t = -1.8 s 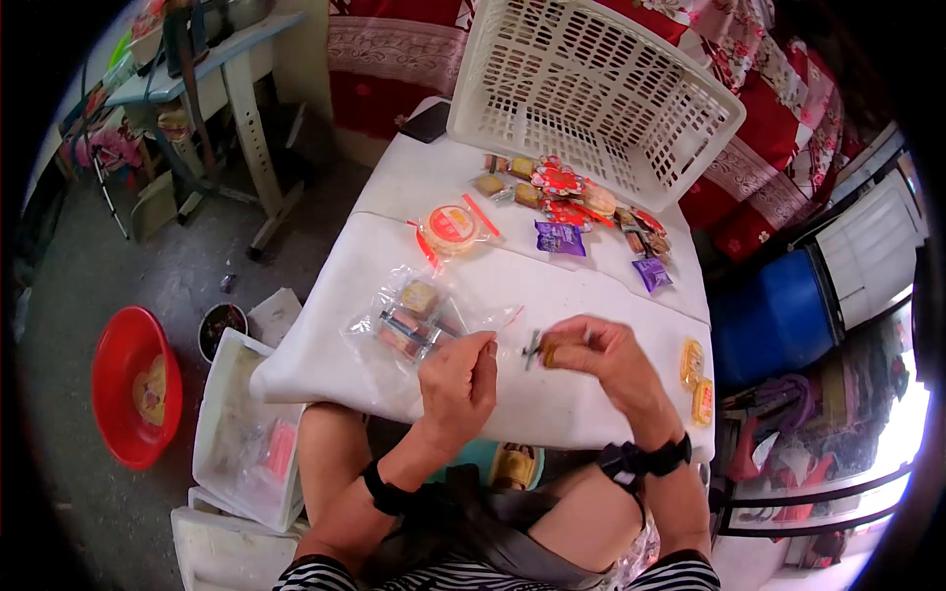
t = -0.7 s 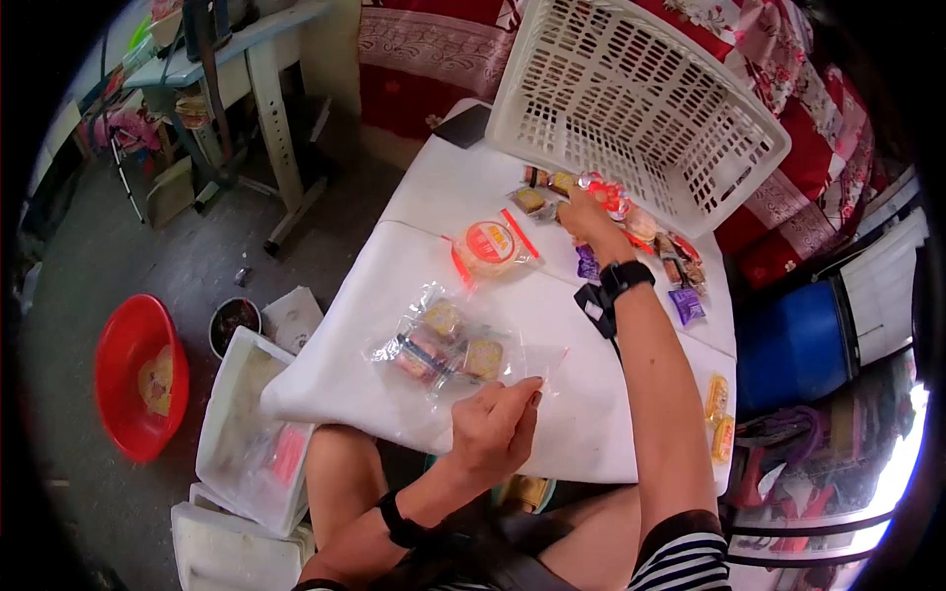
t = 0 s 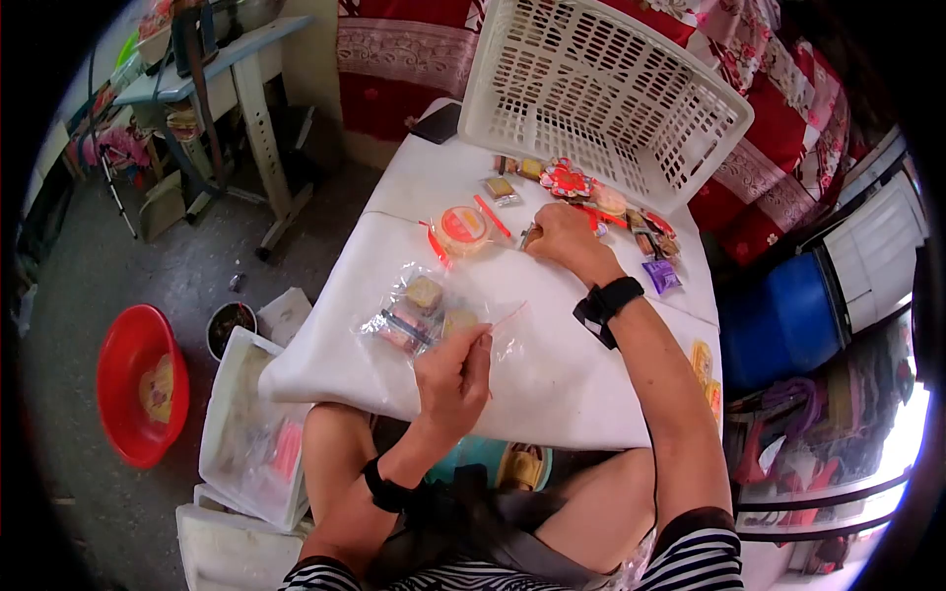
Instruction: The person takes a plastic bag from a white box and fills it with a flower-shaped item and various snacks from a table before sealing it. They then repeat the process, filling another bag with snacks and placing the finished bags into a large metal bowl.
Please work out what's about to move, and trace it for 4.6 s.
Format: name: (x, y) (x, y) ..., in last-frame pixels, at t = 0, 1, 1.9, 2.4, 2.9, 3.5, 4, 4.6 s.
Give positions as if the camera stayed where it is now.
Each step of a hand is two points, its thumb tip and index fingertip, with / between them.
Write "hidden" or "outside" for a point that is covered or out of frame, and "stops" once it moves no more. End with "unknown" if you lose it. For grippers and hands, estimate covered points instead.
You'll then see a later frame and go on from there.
clear zip bag with red seal: (432, 319) (427, 340) (435, 326) (434, 327) (442, 330) (441, 331) (432, 332) (451, 337)
square pastry in clear wrapper: (529, 236) (455, 357) (451, 315) (460, 321) hidden hidden hidden hidden
square pastry in clear wrapper: (500, 189) (500, 189) (493, 187) (573, 310) (519, 337) (494, 327) (470, 330) hidden
left hand: (485, 337)/(487, 329) (510, 365)/(514, 347) (500, 358)/(505, 346) (485, 337)/(488, 331) (499, 353)/(504, 345) (513, 356)/(521, 341) (499, 351)/(506, 333) (520, 384)/(522, 339)
right hand: (533, 238)/(542, 222) (495, 361)/(487, 356) (490, 191)/(492, 179) (590, 282)/(565, 282) (529, 339)/(537, 337) (507, 346)/(510, 350) (497, 359)/(490, 352) (530, 316)/(526, 307)

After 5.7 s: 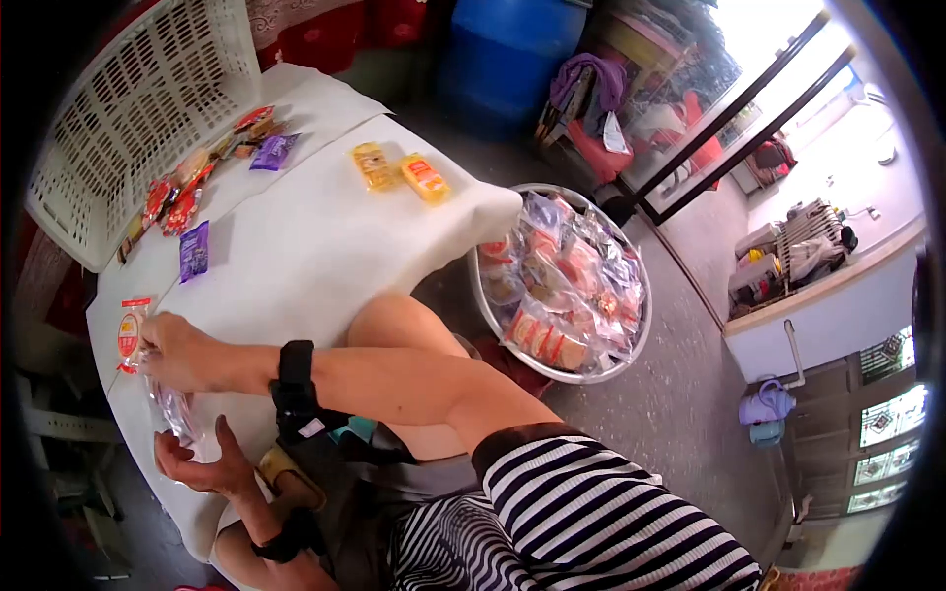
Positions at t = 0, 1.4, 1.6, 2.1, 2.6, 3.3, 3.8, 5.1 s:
small clear plastic bag: hidden (176, 403) (176, 403) (176, 403) (185, 410) (175, 412) (183, 384) (184, 376)
left hand: (207, 410)/(158, 429) (203, 405)/(165, 405) (205, 403)/(166, 401) (183, 426)/(175, 421) (191, 418)/(185, 417) (138, 439)/(134, 425) (200, 403)/(178, 409) (144, 437)/(147, 437)
right hand: (147, 356)/(151, 357) (649, 378)/(654, 369) (615, 389)/(617, 385) (313, 186)/(312, 196) (170, 353)/(185, 356) (150, 399)/(176, 424) (163, 374)/(184, 372) (152, 315)/(167, 356)

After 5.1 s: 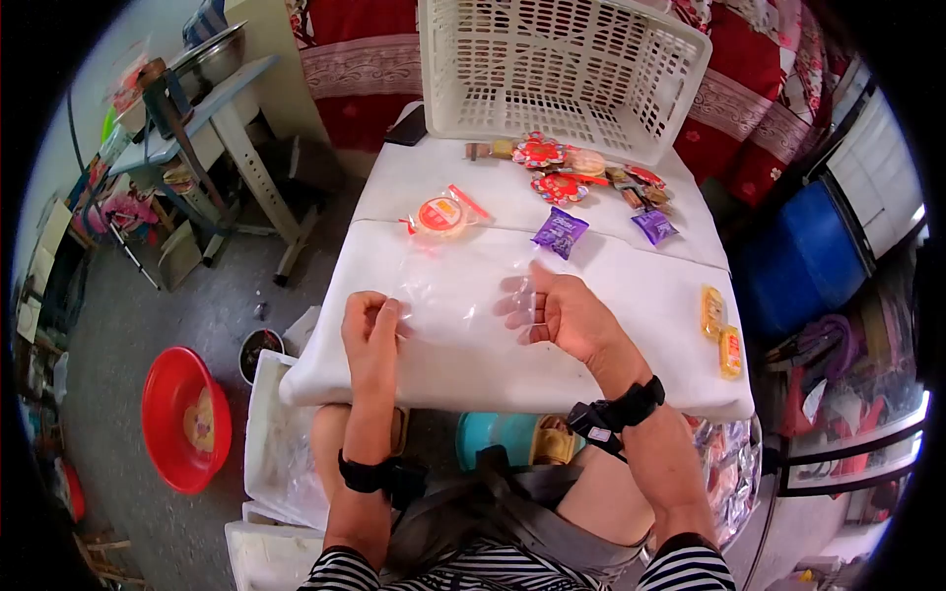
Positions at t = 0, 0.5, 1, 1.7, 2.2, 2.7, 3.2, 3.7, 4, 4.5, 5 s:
small clear plastic bag: (461, 295) (437, 304) (451, 309) (449, 308) (458, 308) (454, 309) (442, 308) (420, 305) (409, 309) (403, 307) (412, 310)
yellow wrapped cake: (711, 310) (711, 310) (711, 310) (711, 310) (696, 283) (525, 349) (435, 315) (416, 303) (412, 299) stops
yellow wrapped cake: (730, 352) (730, 352) (730, 352) (730, 352) (730, 352) (730, 352) (730, 352) (730, 352) (730, 352) (661, 309) (480, 343)
left hand: (395, 299)/(395, 301) (478, 326)/(465, 321) (427, 314)/(432, 316) (457, 331)/(462, 324) (464, 320)/(467, 314) (486, 333)/(493, 316) (476, 326)/(485, 311) (456, 315)/(461, 303) (432, 315)/(437, 302) (428, 312)/(431, 303) (429, 321)/(433, 307)
right hand: (538, 254)/(504, 285) (487, 302)/(479, 326) (503, 308)/(509, 317) (627, 275)/(645, 259) (689, 296)/(702, 292) (535, 333)/(524, 343) (506, 309)/(490, 302) (492, 300)/(472, 281) (685, 290)/(707, 270) (666, 298)/(652, 282) (494, 340)/(476, 327)

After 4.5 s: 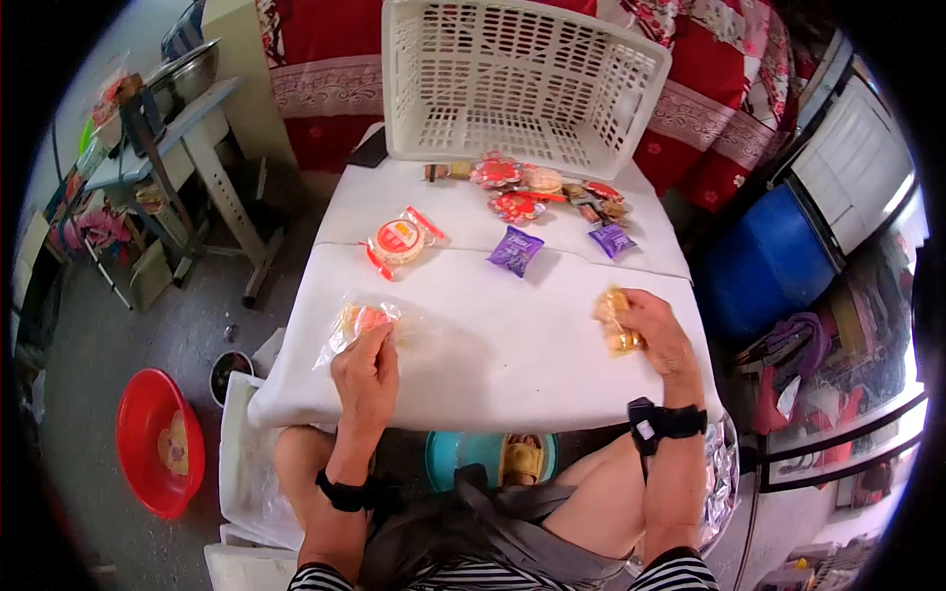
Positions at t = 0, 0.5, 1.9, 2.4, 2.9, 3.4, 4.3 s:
small clear plastic bag: (364, 328) (365, 331) (349, 338) (355, 329) (387, 315) (414, 302) (414, 376)
yellow wrapped cake: (364, 319) (361, 319) (342, 323) (361, 314) hidden hidden hidden
yellow wrapped cake: (616, 321) (430, 361) (324, 353) (336, 339) hidden hidden hidden
left hand: (385, 333)/(388, 324) (387, 342)/(390, 327) (381, 350)/(383, 339) (394, 360)/(385, 338) (393, 351)/(396, 337) (408, 347)/(414, 326) (392, 341)/(392, 318)
right hand: (621, 310)/(607, 295) (448, 358)/(432, 346) (411, 337)/(415, 334) (403, 332)/(414, 333) (418, 359)/(413, 328) (447, 371)/(456, 326) (443, 363)/(452, 351)

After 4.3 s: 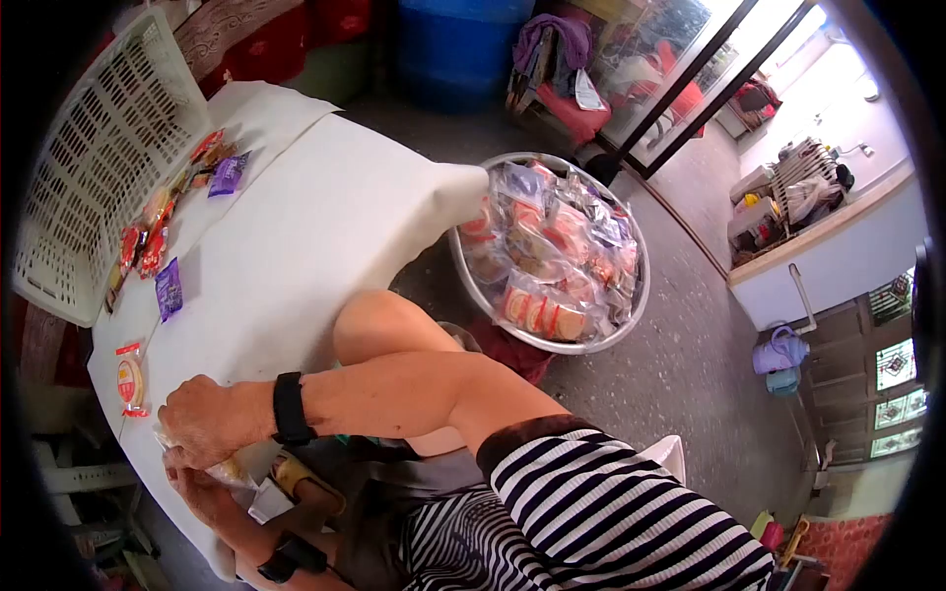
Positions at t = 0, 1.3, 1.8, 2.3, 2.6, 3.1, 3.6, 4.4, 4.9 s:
round rice cracker pack: (132, 378) (132, 378) (132, 378) (132, 378) (132, 378) (132, 378) (174, 398) (170, 423) (172, 423)
purple snack packet: (228, 174) (228, 174) (228, 174) (228, 174) (228, 174) (228, 174) (228, 174) (228, 174) (251, 205)
red flower-shaped packet: (130, 245) (130, 245) (130, 245) (129, 249) (135, 257) (175, 311) stops
red flower-shaped packet: (152, 251) (152, 251) (152, 251) (152, 251) (145, 265) (177, 381) stops
brown snack with black stripe: (110, 303) (110, 303) (110, 303) (110, 303) (110, 303) (103, 311) (135, 342) (156, 359) (156, 359)
cluster of small brown and red snacks: (201, 163) (201, 163) (201, 163) (201, 163) (201, 163) (201, 163) (201, 163) (178, 205) hidden
left hand: (180, 455)/(172, 437) (197, 432)/(199, 411) (177, 440)/(186, 449) (186, 440)/(191, 453) (190, 440)/(192, 448) (191, 440)/(192, 448) (182, 444)/(162, 444) (192, 436)/(151, 427) (194, 435)/(155, 427)
right hand: (188, 446)/(188, 428) (580, 320)/(579, 326) (249, 177)/(260, 178) (117, 257)/(120, 223) (125, 284)/(127, 253) (94, 336)/(98, 314) (150, 387)/(133, 360) (188, 209)/(180, 189) (206, 191)/(211, 178)

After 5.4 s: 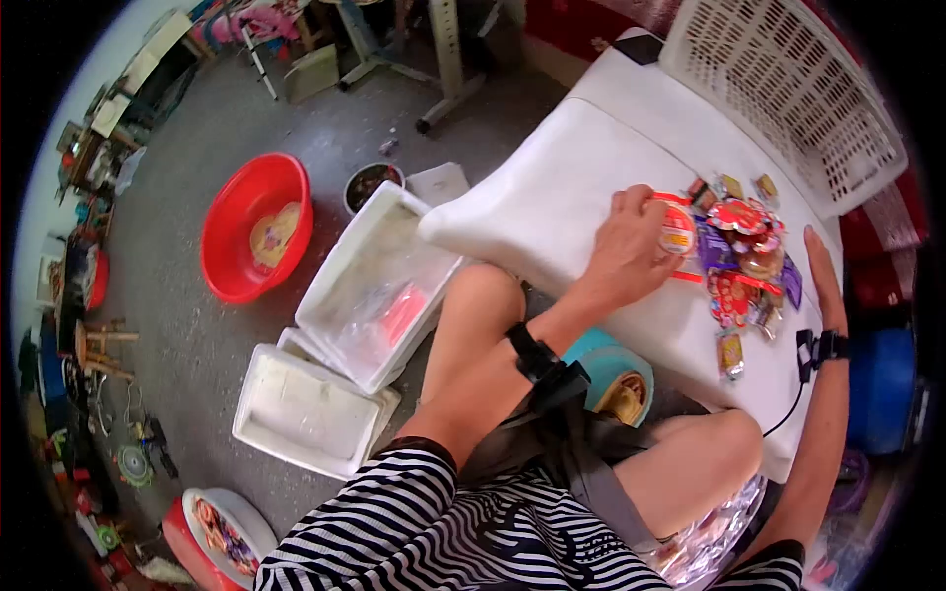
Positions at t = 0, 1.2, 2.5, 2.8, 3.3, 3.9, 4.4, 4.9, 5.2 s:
large clear plastic bag: hidden hidden hidden (379, 273) (393, 271) (354, 262) (346, 196) (431, 170) (529, 214)
left hand: (673, 254)/(666, 206) (664, 241)/(658, 206) (413, 151)/(407, 137) (380, 275)/(375, 262) (378, 262)/(371, 255) (320, 266)/(319, 258) (304, 218)/(302, 205) (378, 183)/(398, 163) (485, 212)/(518, 197)
right hand: (810, 226)/(804, 220) (717, 336)/(718, 285) (625, 254)/(626, 201) (625, 255)/(627, 202) (620, 256)/(626, 201) (620, 251)/(626, 200) (622, 256)/(628, 202) (655, 275)/(662, 209) (719, 299)/(740, 198)

